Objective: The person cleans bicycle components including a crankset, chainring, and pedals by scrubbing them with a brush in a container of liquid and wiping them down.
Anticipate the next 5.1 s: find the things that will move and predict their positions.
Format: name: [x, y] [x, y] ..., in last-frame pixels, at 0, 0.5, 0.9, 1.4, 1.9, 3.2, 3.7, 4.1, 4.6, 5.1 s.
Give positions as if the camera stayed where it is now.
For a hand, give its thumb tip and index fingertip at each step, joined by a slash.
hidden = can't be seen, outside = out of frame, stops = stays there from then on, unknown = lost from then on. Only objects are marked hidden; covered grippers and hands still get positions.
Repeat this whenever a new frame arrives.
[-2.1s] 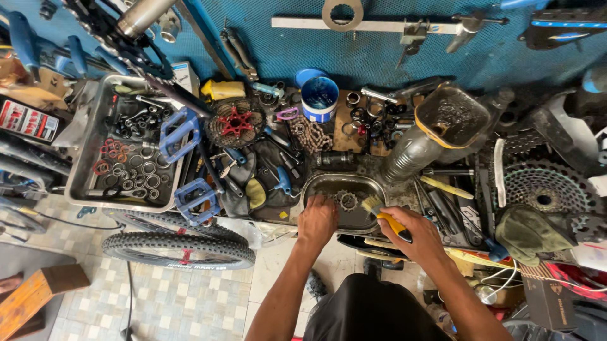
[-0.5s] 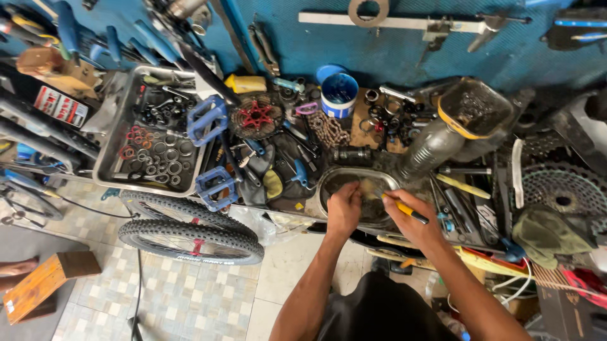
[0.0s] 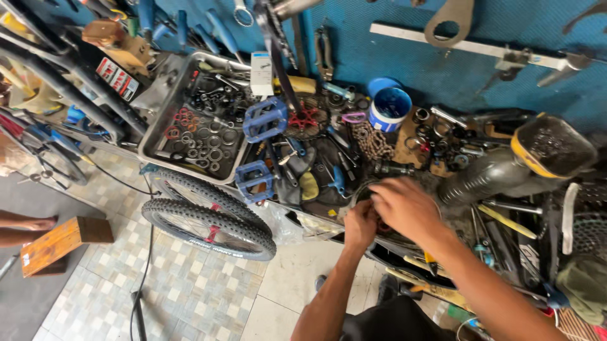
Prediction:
yellow-handled paintbrush: [429, 254] [429, 254] [429, 254] [429, 254] [429, 254] [428, 217] [426, 219] stops
small metal sprocket: hidden hidden hidden [351, 194] [374, 190] [374, 203] [376, 204] [376, 205] [378, 206] [379, 197]
grey and yellow cloth: [301, 180] [289, 172] [273, 137] [467, 221] outside stops
blue T-handle hex wrench: [338, 180] [338, 180] [338, 180] [338, 180] [338, 180] [338, 180] [338, 180] [337, 180] [374, 139] outside
left hand: [371, 209]/[371, 202] [371, 207]/[372, 198] [364, 198]/[362, 195] [345, 196]/[348, 189] [370, 191]/[374, 184] [370, 205]/[372, 195] [379, 207]/[376, 204] [383, 209]/[380, 204] [375, 205]/[380, 200] [374, 197]/[377, 188]
right hand: [377, 204]/[372, 191] [297, 184]/[303, 178] [282, 133]/[286, 130] [526, 235]/[517, 204] outside [424, 229]/[424, 216] [355, 185]/[349, 170] [342, 180]/[334, 174] [393, 161]/[391, 136] outside

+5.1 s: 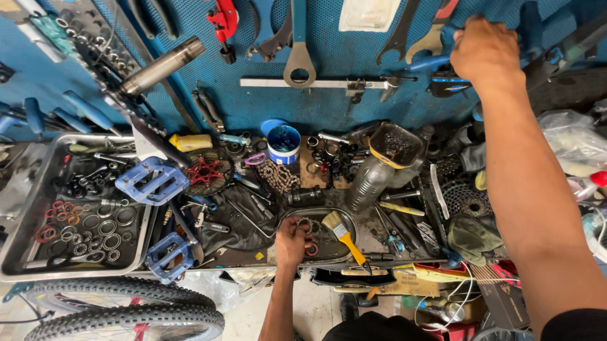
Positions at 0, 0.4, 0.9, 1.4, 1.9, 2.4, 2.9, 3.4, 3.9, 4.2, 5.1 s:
blue T-handle hex wrench: [450, 38] [465, 35] hidden hidden hidden hidden hidden hidden hidden hidden hidden
thin metal Allen keys: [252, 219] [252, 219] [252, 219] [245, 209] [254, 201] hidden hidden hidden hidden hidden hidden
left hand: [299, 228]/[299, 219] [296, 229]/[296, 219] [301, 234]/[301, 223] [320, 242]/[315, 230] [324, 243]/[318, 232] [308, 234]/[309, 225] [303, 236]/[303, 225] [301, 235]/[302, 224] [304, 236]/[304, 226] [313, 236]/[305, 225] [317, 237]/[310, 223]
right hand: [456, 33]/[471, 30] [468, 44]/[479, 33] [337, 140]/[337, 138] [259, 224]/[262, 220] [255, 227]/[257, 210] [404, 114]/[405, 108] [476, 51]/[476, 46] [477, 60]/[480, 56] [369, 128]/[375, 109] [235, 257]/[240, 255] [269, 254]/[266, 250]

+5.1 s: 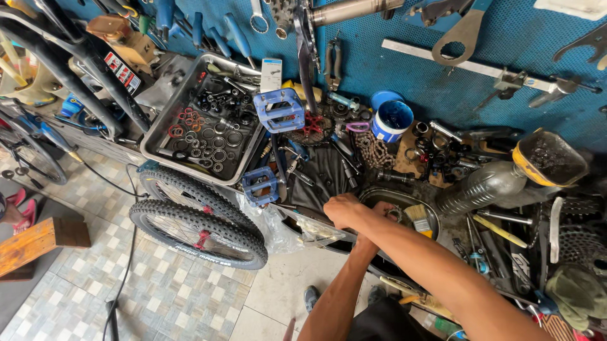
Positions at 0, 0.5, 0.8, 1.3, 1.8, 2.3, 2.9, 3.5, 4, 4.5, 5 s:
yellow-handled paintbrush: [424, 229] [424, 229] [424, 229] [424, 229] [424, 229] [424, 229] [424, 229] [424, 229] [424, 229] [432, 236] [450, 235]
small metal sprocket: [393, 216] [390, 218] [387, 218] [383, 216] [383, 212] [383, 209] [384, 210] [387, 212] [384, 211] [382, 214] [388, 216]
black-handled metal chain tool: [302, 176] [302, 176] [302, 176] [303, 179] [410, 79] outside outside outside hidden hidden hidden
left hand: [395, 224]/[392, 209] [388, 217]/[388, 208] [389, 222]/[386, 211] [388, 223]/[384, 211] [380, 213]/[384, 205] [378, 210]/[383, 201] [380, 210]/[384, 201] [382, 213]/[386, 204] [380, 212]/[383, 202] [383, 213]/[384, 203] [384, 219]/[388, 207]
right hand: [342, 221]/[340, 217] [308, 207]/[302, 198] [308, 216]/[311, 213] [306, 188]/[313, 178] [417, 100]/[418, 101] outside outside outside outside [435, 265]/[445, 239] [433, 237]/[441, 230]

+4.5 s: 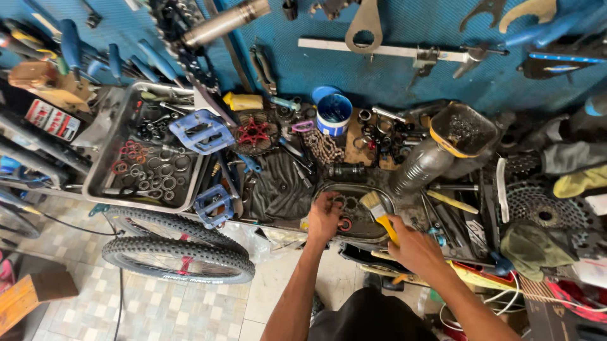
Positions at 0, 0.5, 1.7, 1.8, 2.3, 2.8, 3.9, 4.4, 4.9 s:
yellow-handled paintbrush: [382, 217] [389, 216] [311, 226] stops
small metal sprocket: [336, 206] [341, 207] [346, 212] [346, 214] hidden hidden hidden hidden hidden
dark grey rag: [282, 186] [282, 186] [282, 186] [282, 186] [271, 175] [276, 185] [272, 184] [270, 183] [275, 193]
left hand: [336, 205]/[337, 195] [338, 210]/[340, 198] [351, 223]/[343, 207] [351, 224]/[342, 208] [362, 218]/[359, 205] [373, 219]/[370, 208] [367, 219]/[365, 207] [367, 221]/[363, 209] [359, 221]/[358, 214]
right hand: [389, 245]/[395, 217] [377, 220]/[385, 211] [252, 210]/[251, 210] [256, 208]/[253, 210] [274, 205]/[275, 202] [310, 215]/[308, 213] [274, 204]/[273, 194] [267, 211]/[267, 200] [280, 183]/[277, 180]

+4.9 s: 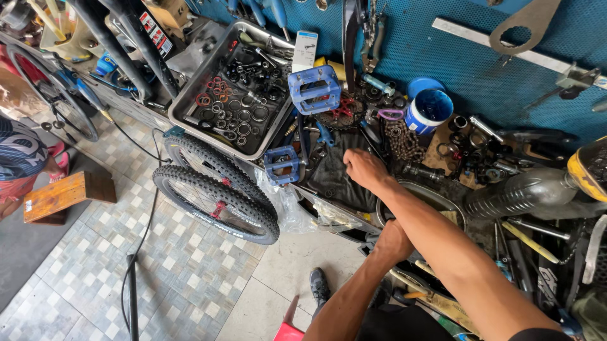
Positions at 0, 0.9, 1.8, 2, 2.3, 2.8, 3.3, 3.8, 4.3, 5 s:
yellow-handled paintbrush: [450, 219] [450, 219] [450, 219] [498, 240] [534, 241] [571, 240] [548, 244] [571, 245] [581, 250] [547, 247]
small metal sprocket: hidden hidden [408, 225] [401, 217] [400, 208] [410, 215] [410, 216] [414, 215] [414, 211] [416, 210]
left hand: [418, 232]/[418, 226] [417, 232]/[419, 225] [408, 223]/[409, 213] [401, 218]/[402, 210] [397, 213]/[400, 200] [405, 218]/[411, 209] [405, 218]/[409, 207] [409, 215]/[417, 208] [412, 209]/[415, 203] [408, 210]/[414, 209]
right hand: [349, 166]/[347, 163] [348, 178]/[347, 170] [418, 203]/[424, 194] [443, 264]/[463, 248] [468, 265]/[479, 252] [454, 240]/[465, 237] [459, 236]/[461, 237] [462, 233]/[461, 236] [460, 232]/[460, 233] [462, 241]/[462, 240]

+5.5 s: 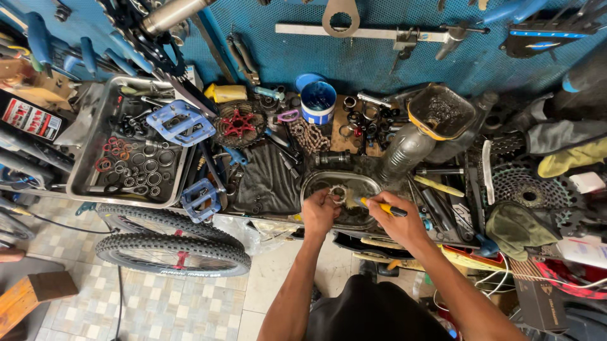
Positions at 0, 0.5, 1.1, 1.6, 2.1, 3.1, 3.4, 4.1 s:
yellow-handled paintbrush: [377, 205] [378, 206] [383, 206] [375, 211] [379, 210] [380, 203] [381, 205] [364, 209]
right hand: [370, 206]/[370, 207] [370, 209]/[368, 207] [380, 206]/[378, 201] [372, 221]/[367, 206] [372, 215]/[376, 206] [372, 203]/[373, 200] [372, 203]/[373, 201] [359, 209]/[363, 202]

